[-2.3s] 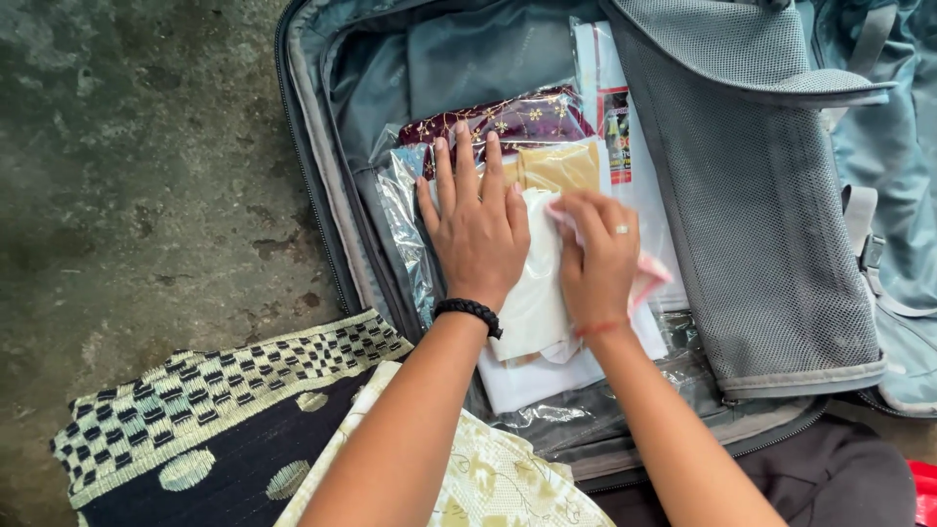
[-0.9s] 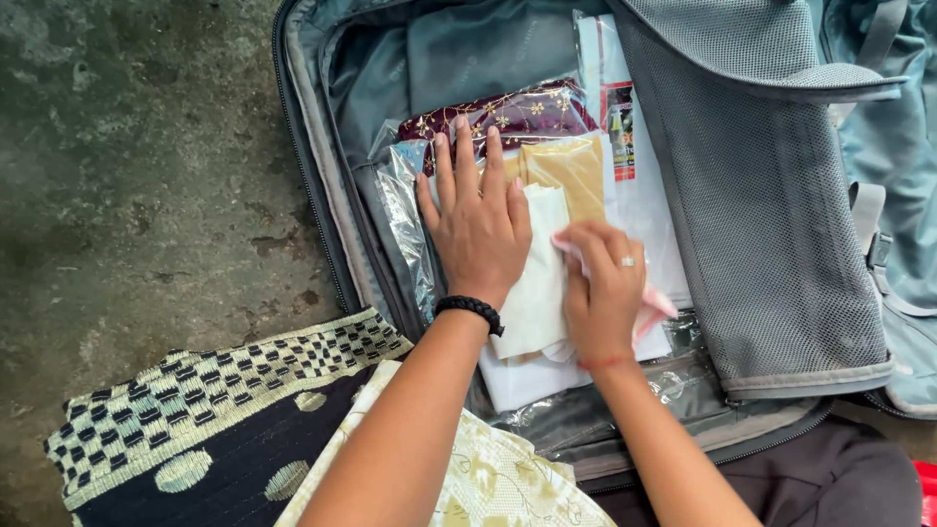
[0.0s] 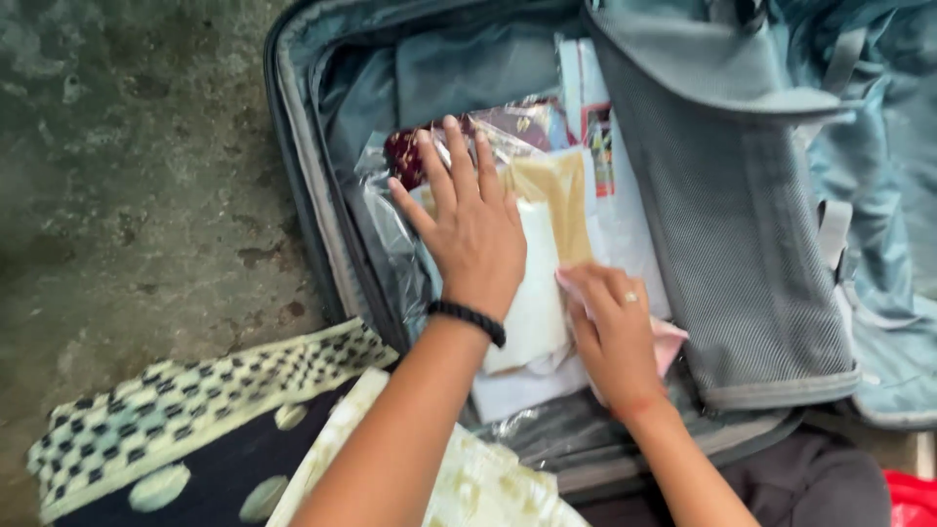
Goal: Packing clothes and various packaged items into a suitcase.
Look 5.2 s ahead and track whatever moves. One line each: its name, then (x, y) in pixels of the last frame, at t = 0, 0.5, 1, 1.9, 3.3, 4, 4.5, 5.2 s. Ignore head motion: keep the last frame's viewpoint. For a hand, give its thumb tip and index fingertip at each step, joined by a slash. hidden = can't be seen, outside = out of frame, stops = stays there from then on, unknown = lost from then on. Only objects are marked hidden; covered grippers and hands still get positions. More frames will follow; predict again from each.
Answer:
small pink cloth: (622, 325) (612, 263) (614, 254) (611, 238) (612, 257) (607, 236) (608, 235) (603, 281)
left hand: (515, 195)/(478, 133) (557, 234)/(558, 177) (556, 232)/(557, 175) stops
right hand: (579, 305)/(567, 275) (571, 233)/(574, 201) (572, 222)/(578, 204) (574, 197)/(577, 186) (568, 248)/(576, 210) (570, 226)/(572, 186) (574, 226)/(577, 185) (563, 264)/(569, 227)

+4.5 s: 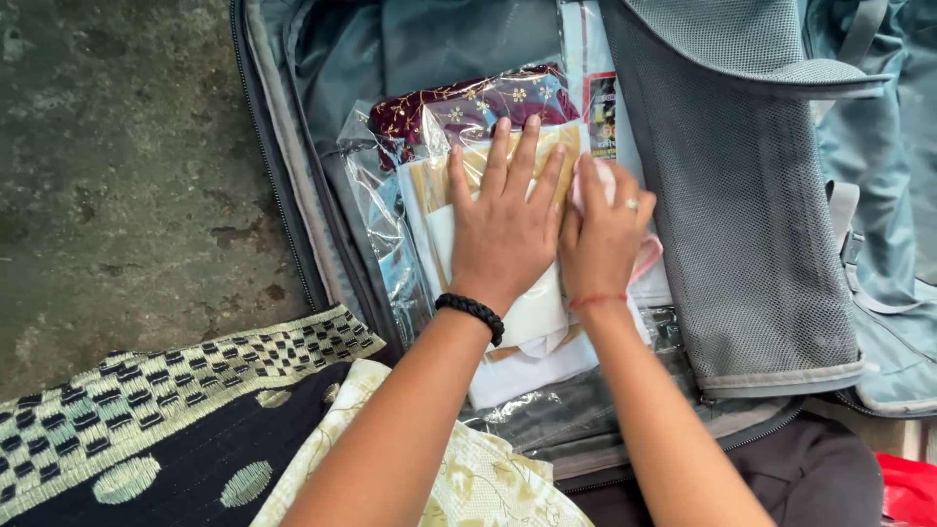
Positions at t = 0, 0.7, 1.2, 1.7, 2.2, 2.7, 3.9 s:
small pink cloth: (611, 215) (604, 264) (602, 266) (602, 264) (604, 266) (603, 265) (606, 247)
right hand: (575, 206)/(579, 162) (563, 246)/(570, 206) (565, 251)/(572, 210) (565, 249)/(573, 214) (568, 250)/(571, 215) (568, 248)/(572, 216) (575, 214)/(577, 193)

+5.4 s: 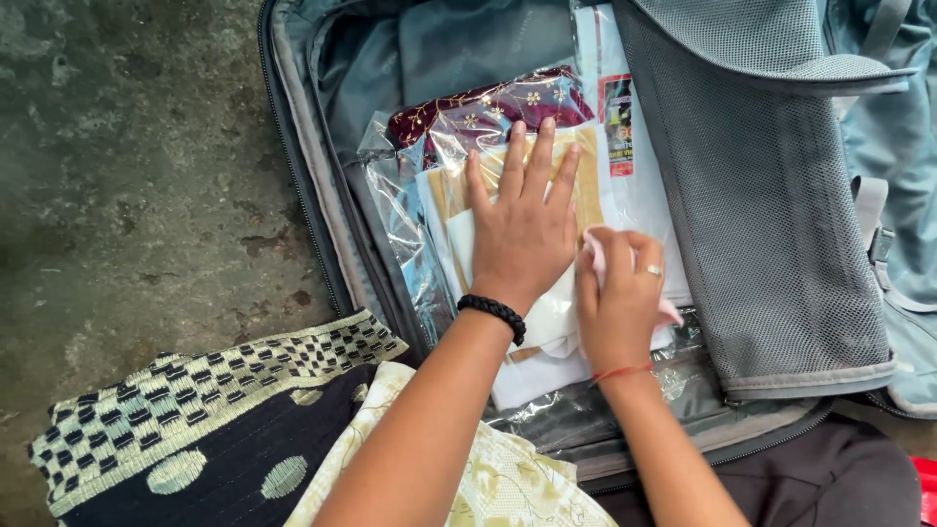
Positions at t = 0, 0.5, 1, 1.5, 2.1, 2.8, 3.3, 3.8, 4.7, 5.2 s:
small pink cloth: (622, 283) (620, 274) (621, 272) (626, 253) (621, 265) (621, 236) (620, 245) (618, 247) (619, 164) (660, 314)
left hand: (570, 204)/(573, 147) (571, 203)/(572, 148) (572, 204)/(573, 145) (577, 201)/(575, 144) (572, 201)/(573, 143) (573, 198)/(572, 143) (573, 201)/(572, 143) (573, 202)/(571, 145) (572, 198)/(571, 142) (594, 204)/(584, 153)
right hand: (584, 255)/(591, 230) (585, 246)/(594, 219) (586, 244)/(594, 226) (591, 221)/(599, 207) (584, 244)/(591, 219) (588, 212)/(598, 189) (585, 226)/(594, 205) (588, 235)/(595, 198) (589, 175)/(597, 122) (629, 288)/(623, 258)

